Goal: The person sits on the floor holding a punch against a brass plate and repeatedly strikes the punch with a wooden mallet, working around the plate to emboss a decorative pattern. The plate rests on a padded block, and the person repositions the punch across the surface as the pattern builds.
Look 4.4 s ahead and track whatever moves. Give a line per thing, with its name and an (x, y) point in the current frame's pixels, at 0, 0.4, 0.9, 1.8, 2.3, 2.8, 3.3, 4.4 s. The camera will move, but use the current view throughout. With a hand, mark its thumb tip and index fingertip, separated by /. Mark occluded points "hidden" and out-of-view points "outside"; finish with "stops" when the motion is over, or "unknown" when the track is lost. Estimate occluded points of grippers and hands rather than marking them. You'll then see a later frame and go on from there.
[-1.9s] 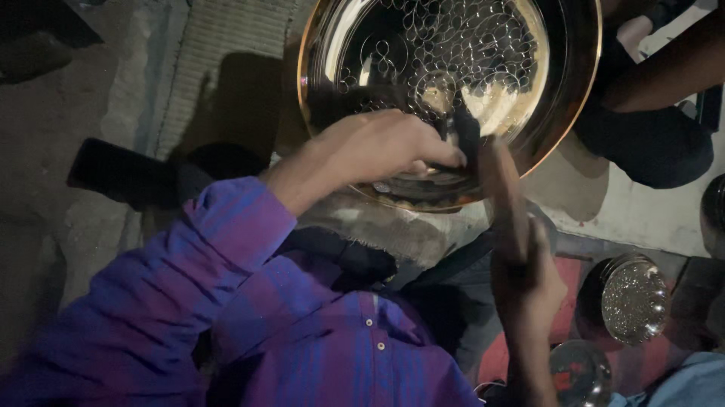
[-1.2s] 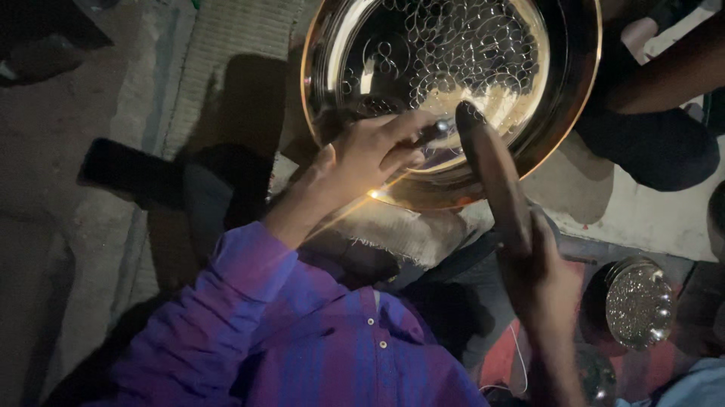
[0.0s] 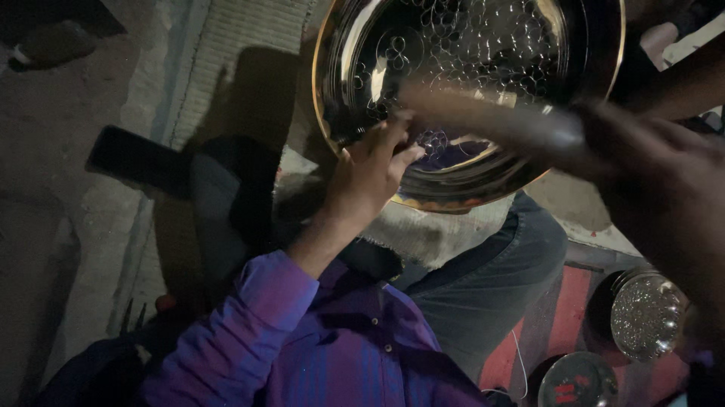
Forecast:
wooden mallet stick: (510, 127) (492, 134) (519, 109) (528, 82) (512, 125) (524, 102) (515, 132) (602, 82)
left hand: (420, 154)/(407, 112) (415, 151)/(404, 120) (420, 144)/(410, 115) (424, 148)/(415, 113) (426, 155)/(413, 112) (426, 159)/(416, 122) (429, 159)/(420, 124) (421, 153)/(410, 114)
right hand: (584, 155)/(581, 113) (574, 150)/(558, 109) (606, 138)/(595, 90) (597, 140)/(597, 90) (595, 142)/(580, 120) (585, 153)/(582, 118) (609, 147)/(591, 119) (581, 161)/(625, 82)

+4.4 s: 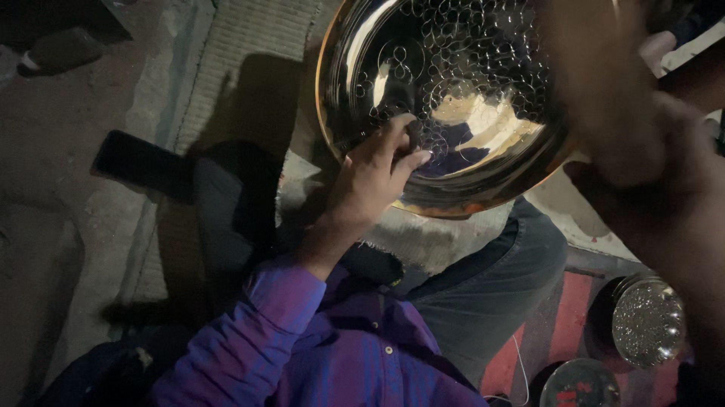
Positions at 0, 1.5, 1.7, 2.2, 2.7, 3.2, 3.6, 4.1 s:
wooden mallet stick: (603, 90) (513, 228) (530, 246) (551, 217) (614, 149) (519, 147) (550, 134) (551, 183)
small metal punch: (410, 137) (465, 195) (468, 185) (456, 157) (449, 141) (420, 138) (425, 142) (430, 117)
left hand: (423, 159)/(412, 120) (443, 186)/(477, 190) (442, 183)/(479, 177) (438, 176)/(467, 140) (436, 169)/(456, 135) (427, 164)/(419, 135) (432, 166)/(427, 127) (439, 143)/(443, 97)
right hand: (582, 167)/(625, 90) (487, 266)/(530, 244) (486, 275)/(529, 255) (506, 264)/(551, 232) (552, 222)/(601, 179) (596, 198)/(594, 151) (571, 191)/(557, 145) (577, 255)/(606, 209)

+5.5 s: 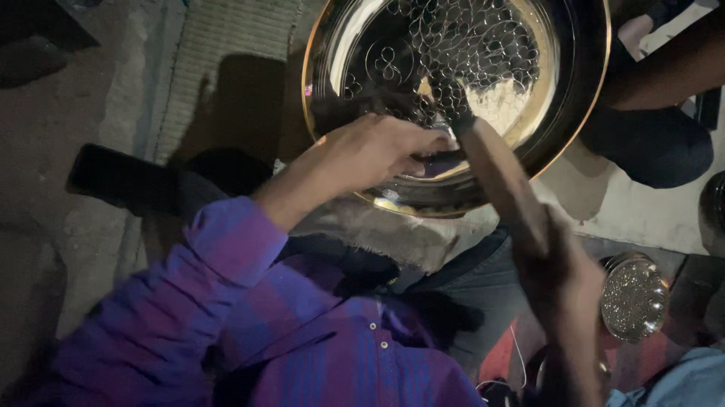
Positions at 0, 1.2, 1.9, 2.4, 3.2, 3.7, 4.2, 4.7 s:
wooden mallet stick: (506, 190) (562, 129) (521, 215) (554, 214) (579, 213) (558, 263) (513, 222) (610, 194)
small metal punch: (437, 144) (427, 140) (444, 170) (454, 143) (461, 168) (476, 198) (466, 179) (457, 157)
left hand: (425, 169)/(457, 140) (425, 166)/(430, 128) (429, 171)/(467, 162) (444, 158)/(484, 135) (443, 185)/(483, 159) (444, 195)/(484, 192) (443, 187)/(484, 174) (435, 171)/(466, 143)
right hand: (550, 239)/(563, 216) (558, 200)/(594, 148) (506, 261)/(541, 231) (480, 264)/(522, 237) (497, 267)/(539, 244) (474, 292)/(541, 279) (488, 284)/(538, 252) (530, 255)/(569, 217)

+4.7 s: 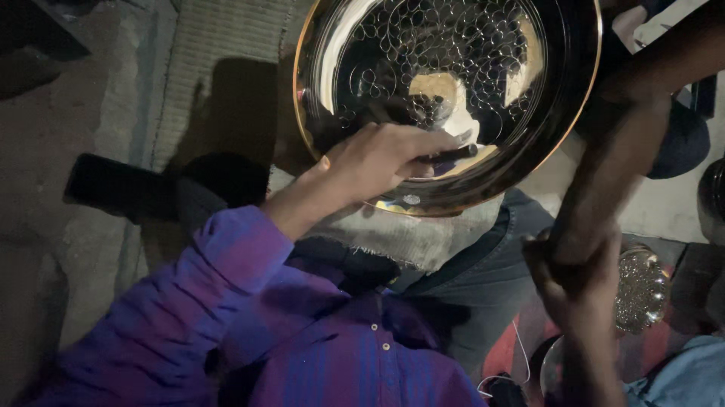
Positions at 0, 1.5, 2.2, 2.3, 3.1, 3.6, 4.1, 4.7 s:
wooden mallet stick: (606, 187) (545, 176) (579, 263) (593, 284) (561, 259) (506, 242) (569, 269) (533, 259)
small metal punch: (452, 155) (443, 153) (468, 197) (468, 200) (472, 165) (470, 192) (470, 196) (468, 201)
left hand: (431, 170)/(461, 141) (436, 178)/(455, 144) (439, 188)/(479, 192) (438, 187)/(477, 191) (454, 181)/(500, 160) (435, 196)/(481, 187) (438, 195)/(478, 191) (444, 188)/(482, 199)
right hand: (528, 250)/(566, 211) (556, 239)/(584, 193) (490, 286)/(555, 271) (496, 285)/(558, 284) (476, 293)/(534, 276) (455, 294)/(498, 264) (479, 288)/(544, 278) (475, 278)/(539, 265)

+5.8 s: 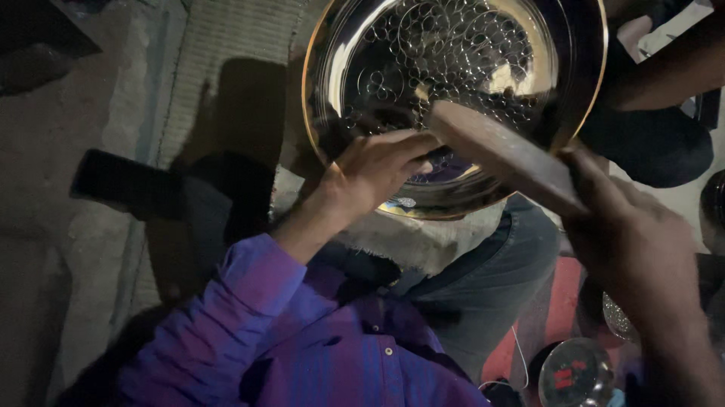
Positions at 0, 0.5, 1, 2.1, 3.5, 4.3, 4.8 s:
wooden mallet stick: (510, 161) (515, 119) (479, 147) (485, 139) (606, 72) (496, 155) (532, 64)
small metal punch: (426, 153) (399, 149) (386, 167) (393, 165) (304, 157) (378, 135) (371, 133)
left hand: (431, 165)/(445, 138) (413, 162)/(406, 144) (410, 165)/(399, 159) (417, 163)/(407, 152) (337, 183)/(303, 139) (394, 150)/(383, 119) (392, 151)/(379, 123)
right hand: (559, 207)/(587, 144) (559, 166)/(572, 105) (565, 169)/(550, 105) (576, 132)/(557, 87) (542, 159)/(584, 127) (495, 227)/(517, 186) (541, 151)/(582, 76)

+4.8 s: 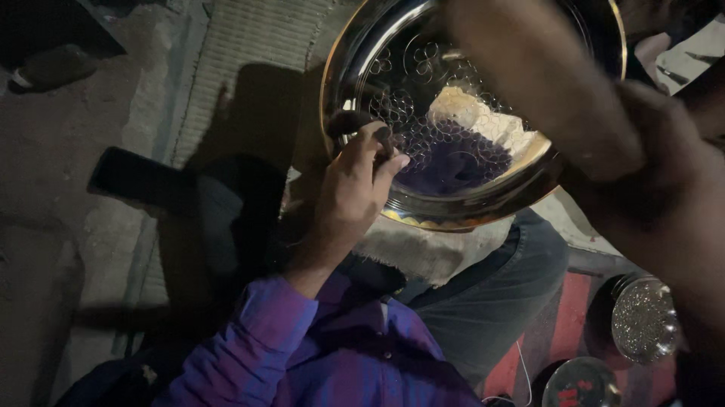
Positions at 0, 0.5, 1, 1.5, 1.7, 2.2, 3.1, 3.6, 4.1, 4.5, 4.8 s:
wooden mallet stick: (546, 81) (517, 108) (507, 167) (522, 218) (538, 252) (512, 228) (529, 111) (503, 144) (513, 108) (489, 112) (468, 141)
small metal punch: (383, 142) (407, 139) (432, 151) (440, 174) (450, 186) (410, 138) (406, 137) (402, 140) (400, 137) (383, 146) (381, 148)
left hand: (403, 161)/(390, 132) (411, 163)/(408, 132) (424, 173)/(447, 138) (416, 178)/(456, 164) (420, 179)/(464, 176) (419, 169)/(423, 124) (405, 164)/(406, 124) (407, 159)/(399, 130) (407, 161)/(401, 127) (405, 161)/(391, 143) (402, 161)/(388, 143)
right hand: (552, 168)/(597, 95) (564, 172)/(588, 101) (538, 223)/(574, 172) (504, 269)/(550, 233) (495, 270)/(540, 248) (501, 277)/(543, 242) (547, 186)/(562, 131) (570, 193)/(576, 133) (558, 173)/(583, 109) (545, 173)/(557, 106) (564, 175)/(557, 112)

